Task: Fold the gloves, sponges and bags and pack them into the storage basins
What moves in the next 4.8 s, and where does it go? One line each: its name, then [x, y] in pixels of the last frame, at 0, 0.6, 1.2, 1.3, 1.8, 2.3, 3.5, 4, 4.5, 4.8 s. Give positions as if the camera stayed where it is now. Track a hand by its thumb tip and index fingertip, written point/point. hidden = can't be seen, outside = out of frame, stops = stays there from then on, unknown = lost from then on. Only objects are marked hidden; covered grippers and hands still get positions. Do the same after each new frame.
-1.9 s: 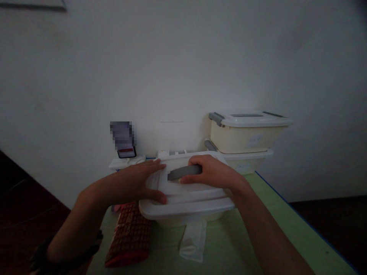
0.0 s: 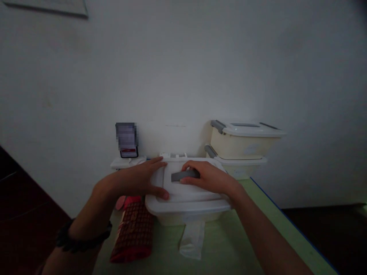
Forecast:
white lid with gray handle: [188, 184] [196, 171] [256, 183] [270, 191] [275, 221] hidden [265, 190] stops
cream plastic storage basin: [188, 217] [188, 217] [188, 217] [188, 217] [188, 217] [188, 217] [189, 185] [190, 182] [188, 178] [191, 182]
left hand: [168, 197]/[166, 163] [166, 160]/[165, 144] [186, 172]/[184, 169] [186, 173]/[183, 171] [182, 170]/[177, 169] [181, 168]/[178, 168] [163, 158]/[163, 158] [166, 160]/[167, 162] [165, 160]/[168, 161] [164, 163]/[168, 162]
right hand: [181, 181]/[182, 175] [186, 164]/[197, 161] [244, 170]/[260, 176] [258, 173]/[275, 184] [261, 200]/[261, 195] unknown

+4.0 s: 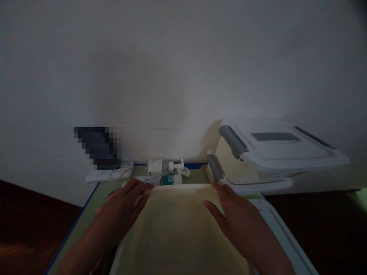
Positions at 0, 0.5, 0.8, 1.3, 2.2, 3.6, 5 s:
cream plastic storage basin: [182, 233] [180, 223] [184, 232] [180, 241] [255, 273] [276, 274] [276, 274]
white rubber glove: outside outside outside outside outside [190, 270] [151, 247]
left hand: [149, 194]/[154, 191] [148, 194]/[155, 188] [147, 196]/[156, 187] [146, 199]/[150, 196] [190, 231]/[194, 201] [200, 221]/[205, 208] [144, 231]/[140, 229]
right hand: [209, 202]/[212, 187] [212, 208]/[209, 189] [221, 212]/[212, 192] [235, 211]/[225, 202] [301, 223]/[297, 217] [259, 249]/[250, 226] outside

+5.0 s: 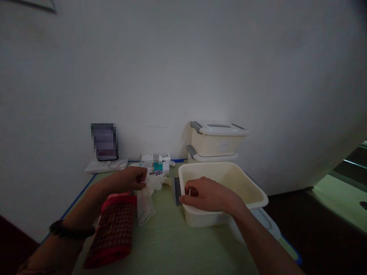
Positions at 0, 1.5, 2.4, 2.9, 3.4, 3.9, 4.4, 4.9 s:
white rubber glove: [147, 196] [153, 165] [153, 180] [157, 179] [152, 186] [152, 186] [153, 185] [146, 181]
left hand: [143, 183]/[140, 182] [148, 162]/[146, 157] [155, 170]/[152, 174] [153, 171]/[153, 170] [136, 199]/[137, 194] [129, 208]/[131, 200] [146, 192]/[155, 176] [151, 169]/[149, 170]
right hand: [181, 198]/[189, 202] [168, 166]/[170, 169] [164, 171]/[159, 172] [168, 172]/[165, 173] [168, 185]/[164, 186] [166, 186]/[164, 187] [166, 187]/[164, 187] [168, 183]/[166, 181]

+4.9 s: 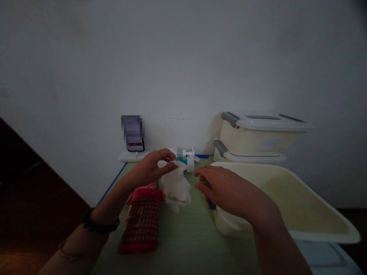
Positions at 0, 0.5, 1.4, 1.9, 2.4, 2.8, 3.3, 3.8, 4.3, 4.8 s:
white rubber glove: [176, 183] [178, 191] stops
roll of red plastic bags: [142, 220] [142, 220] [155, 214] [161, 210] [193, 160] [197, 169] [192, 167] [186, 183] [182, 184] [169, 191]
red and gold paper sleeve: [142, 220] [142, 220] [153, 216] [159, 213] [179, 168] [181, 171] [177, 173] [182, 192] [180, 190] [163, 196]
left hand: [177, 165]/[175, 166] [154, 198]/[152, 191] [161, 190]/[162, 189] [165, 229]/[163, 182] [192, 190]/[197, 138] [186, 192]/[199, 150] [186, 196]/[198, 149] [185, 209]/[204, 165] [185, 198]/[199, 170] [169, 180]/[195, 170]
right hand: [197, 184]/[194, 180] [194, 187]/[193, 187] [188, 193]/[185, 187] [189, 192]/[186, 186] [201, 177]/[195, 168] [208, 180]/[199, 177] [203, 176]/[191, 168] [203, 183]/[198, 185] [202, 174]/[202, 187] [204, 183]/[201, 191]

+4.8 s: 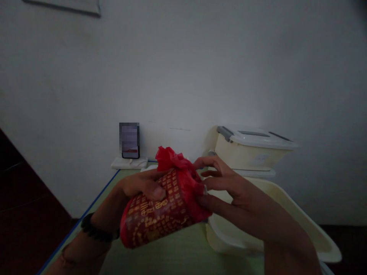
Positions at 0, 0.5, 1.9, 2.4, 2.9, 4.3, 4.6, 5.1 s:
roll of red plastic bags: [165, 205] [178, 154] [231, 152] [199, 153] [182, 169] [175, 230] [195, 188] [184, 152]
red and gold paper sleeve: [159, 210] [179, 151] [159, 192] [146, 250] stops
left hand: [166, 193]/[191, 183] [177, 143]/[187, 147] [158, 212]/[171, 174] [169, 157]/[189, 159] [175, 154]/[173, 147] [181, 208]/[201, 196] [197, 181]/[201, 166] [176, 147]/[171, 144]
right hand: [199, 197]/[196, 205] [175, 195]/[196, 141] [239, 144]/[250, 138] [205, 151]/[230, 128] [183, 178]/[195, 139] [226, 148]/[231, 157] [253, 140]/[252, 145] [195, 168]/[176, 161]

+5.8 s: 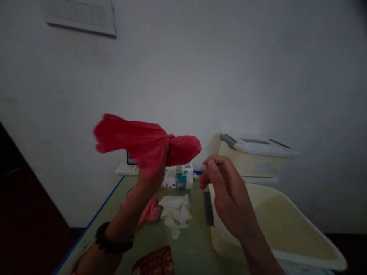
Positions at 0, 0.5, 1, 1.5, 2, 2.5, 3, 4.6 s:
roll of red plastic bags: [175, 150] [188, 159] [194, 155] [189, 172] [192, 163] [190, 169] [200, 181] [207, 191]
left hand: [165, 147]/[166, 139] [181, 163]/[187, 157] unknown
right hand: [209, 164]/[203, 168] [194, 175]/[203, 167] [195, 176]/[194, 187] [205, 178]/[212, 185] [242, 149]/[239, 154] [223, 155]/[218, 162] [217, 167]/[220, 166] [228, 160]/[231, 169]

